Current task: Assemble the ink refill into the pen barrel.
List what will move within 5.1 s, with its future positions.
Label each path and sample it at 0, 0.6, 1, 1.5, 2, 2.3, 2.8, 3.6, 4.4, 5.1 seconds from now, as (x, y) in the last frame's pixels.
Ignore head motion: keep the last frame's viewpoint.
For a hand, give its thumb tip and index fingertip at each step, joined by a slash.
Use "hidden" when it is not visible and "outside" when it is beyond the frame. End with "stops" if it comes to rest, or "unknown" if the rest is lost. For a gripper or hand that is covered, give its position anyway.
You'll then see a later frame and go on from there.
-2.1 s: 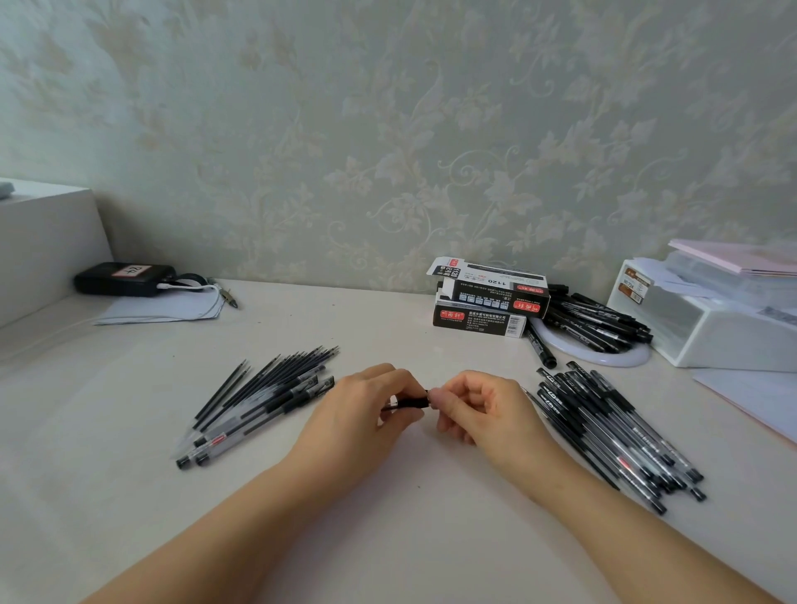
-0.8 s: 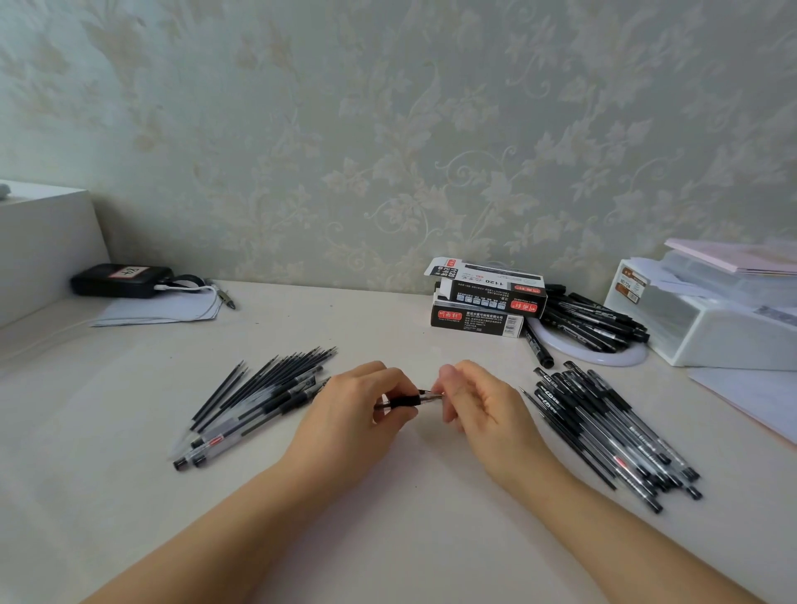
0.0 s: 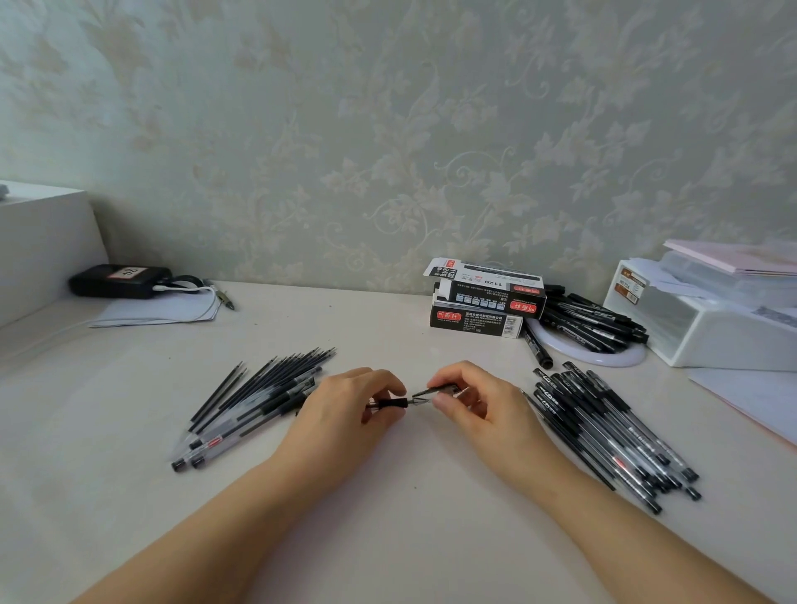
clear gel pen with black grip: (379, 403) (386, 406) (394, 404) (416, 385) (539, 326) (555, 359) (646, 427) stops
clear pen cap with black clip: (438, 390) (438, 393) (444, 392) (453, 369) hidden hidden hidden hidden hidden hidden
clear gel pen with black grip: (260, 423) (260, 423) (260, 423) (260, 423) (260, 423) (260, 423) (260, 423) (359, 429) (369, 416) (364, 409)
clear pen cap with black clip: (317, 390) (317, 390) (317, 390) (317, 390) hidden hidden hidden (425, 416) (435, 402) (426, 400)
left hand: (400, 407)/(405, 397) (414, 408)/(405, 404) (419, 405)/(405, 409) (425, 386)/(422, 390) (408, 394)/(413, 403) (401, 399)/(407, 408) (364, 380)/(367, 369) (416, 408)/(412, 408) (420, 406)/(414, 401) (403, 398)/(392, 403)
right hand: (433, 399)/(429, 393) (430, 401)/(425, 392) (430, 397)/(425, 395) (431, 369)/(424, 378) (535, 325)/(535, 350) (574, 369)/(564, 376) (524, 355)/(526, 344) (410, 426)/(411, 418) (428, 408)/(431, 409) (435, 406)/(438, 404)

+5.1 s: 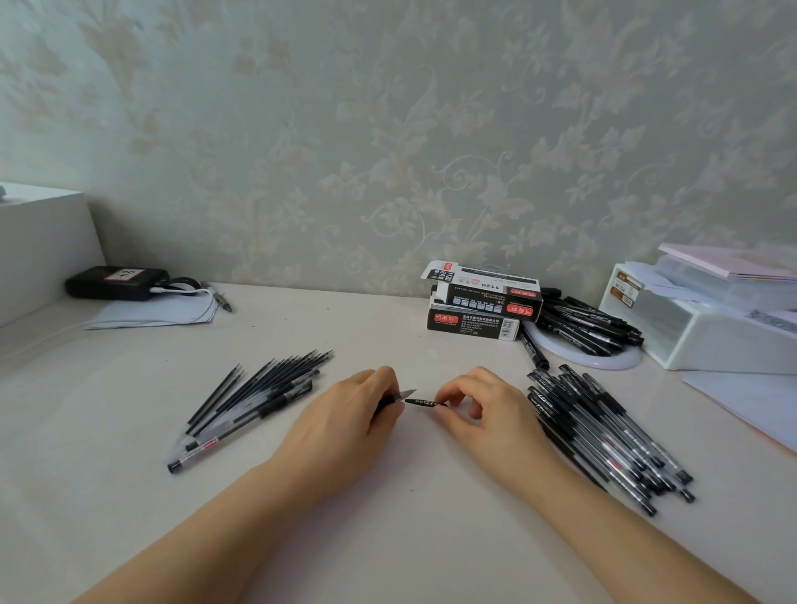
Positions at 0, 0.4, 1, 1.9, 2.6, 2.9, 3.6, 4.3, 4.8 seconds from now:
clear gel pen with black grip: (361, 412) (385, 415) (381, 413) (385, 412) (385, 412) (379, 406) (371, 403) (377, 396) (376, 394)
clear pen cap with black clip: (423, 402) (428, 427) stops
silver cone pen tip: (407, 394) (423, 404) (425, 402) (430, 400) (427, 400) (453, 379) (442, 406) stops
thin black ink refill: hidden hidden hidden hidden hidden (423, 391) (418, 385) (447, 365) (432, 370)
left hand: (400, 401)/(389, 406) (423, 415)/(409, 409) (420, 405)/(414, 417) (419, 403)/(415, 412) (422, 404)/(427, 399) (414, 395)/(428, 386) (403, 392)/(424, 374) (413, 383)/(429, 356) (410, 380)/(405, 384)
right hand: (432, 409)/(435, 407) (426, 400)/(422, 413) (424, 408)/(423, 404) (426, 406)/(425, 395) (428, 400)/(426, 401) (450, 379)/(450, 376) (441, 388)/(430, 385) (484, 347)/(478, 354) (459, 359)/(455, 363)

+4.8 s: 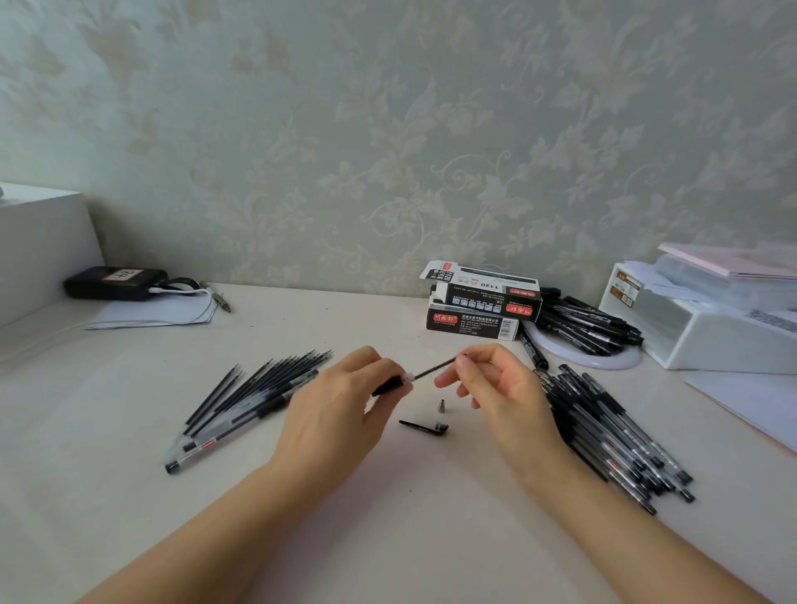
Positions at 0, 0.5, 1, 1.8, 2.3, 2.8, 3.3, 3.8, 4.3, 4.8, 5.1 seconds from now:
clear gel pen with black grip: (374, 394) (243, 393) (325, 394) (373, 411) (372, 401) (375, 403) (374, 406) (375, 409) (376, 411) stops
silver cone pen tip: (441, 406) (441, 406) (441, 406) (441, 406) (441, 406) (441, 406) (441, 406) (445, 399) (421, 397) stops
thin black ink refill: (431, 370) (301, 359) hidden hidden hidden hidden hidden hidden hidden hidden hidden
thin black ink refill: hidden hidden (564, 443) (565, 451) (470, 371) (459, 375) (417, 387) (417, 392) hidden hidden hidden
left hand: (409, 380)/(404, 384) (280, 365)/(279, 377) (357, 371)/(359, 374) (415, 405)/(412, 393) (409, 390)/(408, 394) (416, 393)/(415, 395) (414, 393)/(418, 394) (412, 398)/(416, 396) (420, 402)/(424, 402) (409, 404)/(413, 406) (409, 405)/(421, 409)
right hand: (458, 358)/(454, 362) (471, 359)/(470, 365) (505, 358)/(509, 361) (525, 394)/(532, 407) (507, 343)/(493, 350) (505, 345)/(490, 354) (439, 370)/(425, 377) (443, 399)/(442, 398) (424, 400)/(420, 390) stops

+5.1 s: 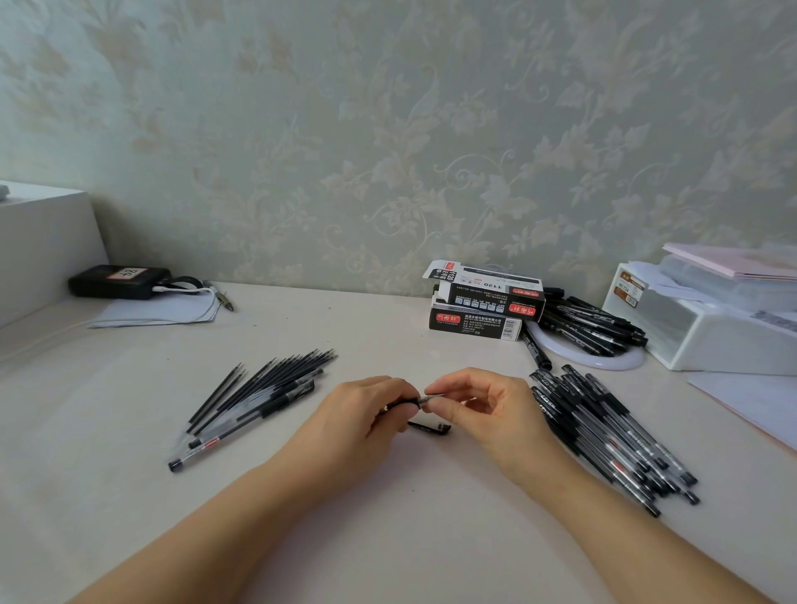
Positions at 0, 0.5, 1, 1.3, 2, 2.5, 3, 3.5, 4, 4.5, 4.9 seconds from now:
clear gel pen with black grip: (384, 407) (384, 404) (384, 404) (384, 403) (383, 401) (365, 394) (376, 407) (380, 410) (388, 400) (458, 387) (575, 370)
clear pen cap with black clip: (430, 426) (430, 426) (430, 426) (430, 426) (430, 426) (431, 422) (438, 396) (437, 404) (441, 383) (494, 333) (553, 353)
silver cone pen tip: (426, 399) (423, 399) (424, 400) (422, 399) (429, 399) (409, 382) (419, 405) hidden hidden hidden hidden
left hand: (412, 405)/(424, 409) (416, 407)/(423, 406) (416, 408)/(423, 407) (418, 409)/(423, 405) (418, 405)/(423, 404) (396, 386)/(400, 384) (412, 405)/(420, 401) (415, 408)/(423, 407) (417, 397)/(431, 394) (430, 406)/(446, 378) (416, 412)/(433, 410)
right hand: (425, 403)/(424, 390) (420, 396)/(427, 401) (422, 397)/(427, 410) (422, 392)/(426, 406) (431, 389)/(438, 417) (413, 423)/(426, 415) (426, 405)/(423, 397) (419, 411)/(419, 401) (425, 396)/(424, 382) (478, 344)/(461, 350) (564, 357)/(567, 365)

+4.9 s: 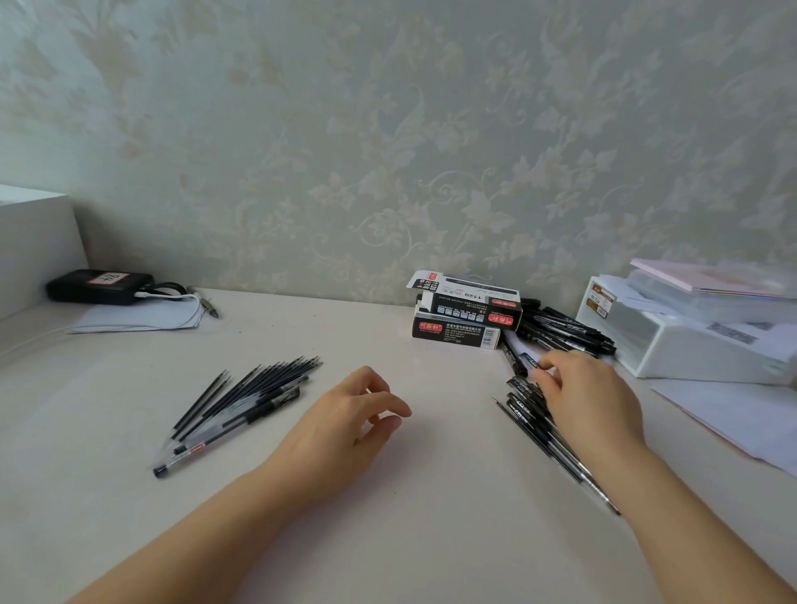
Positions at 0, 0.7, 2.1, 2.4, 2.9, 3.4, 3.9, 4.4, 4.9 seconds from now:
clear gel pen with black grip: (228, 432) (209, 443) (348, 431) (344, 426) (334, 421) (349, 419) stops
clear pen cap with black clip: (286, 397) hidden (408, 418) (410, 413) (404, 409) (407, 429) stops
silver cone pen tip: hidden hidden hidden hidden (381, 397) (403, 414) (405, 414) (409, 411) (410, 409)
left hand: (399, 417)/(415, 416) (287, 388)/(286, 372) (404, 418)/(391, 428) (405, 415)/(399, 410) (375, 403)/(371, 407) (401, 415)/(392, 408) (403, 411)/(399, 415) stops
right hand: (538, 365)/(541, 373) (434, 395)/(434, 401) (398, 421)/(398, 425) (405, 416)/(402, 421) (417, 412)/(408, 403) (405, 413)/(407, 420) (408, 422)/(407, 419) (408, 417)/(410, 412) (407, 417)/(406, 406)

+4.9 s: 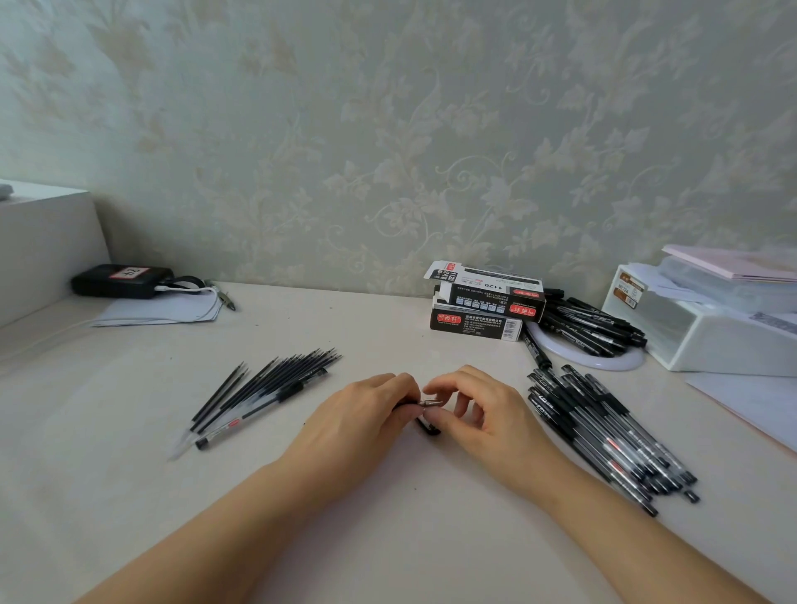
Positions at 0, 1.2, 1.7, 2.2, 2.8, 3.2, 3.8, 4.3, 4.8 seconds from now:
clear gel pen with black grip: (367, 412) (372, 415) (367, 405) (367, 405) (366, 400) (352, 393) (365, 397) (238, 381) (247, 391)
silver cone pen tip: (430, 402) (431, 408) (450, 392) (446, 408) stops
thin black ink refill: hidden hidden (416, 393) (420, 390) (442, 376) (448, 364) (437, 381) (299, 347) (304, 361)
left hand: (422, 405)/(415, 410) (426, 409)/(428, 411) (406, 392)/(422, 387) (415, 391)/(427, 383) (412, 386)/(423, 380) (396, 370)/(395, 373) (423, 391)/(415, 390) (276, 350)/(278, 362) (278, 362)/(282, 382)
right hand: (426, 410)/(425, 400) (430, 404)/(428, 411) (453, 398)/(446, 392) (440, 388)/(436, 383) (470, 364)/(467, 371) (507, 353)/(498, 364) (479, 357)/(473, 369) stops

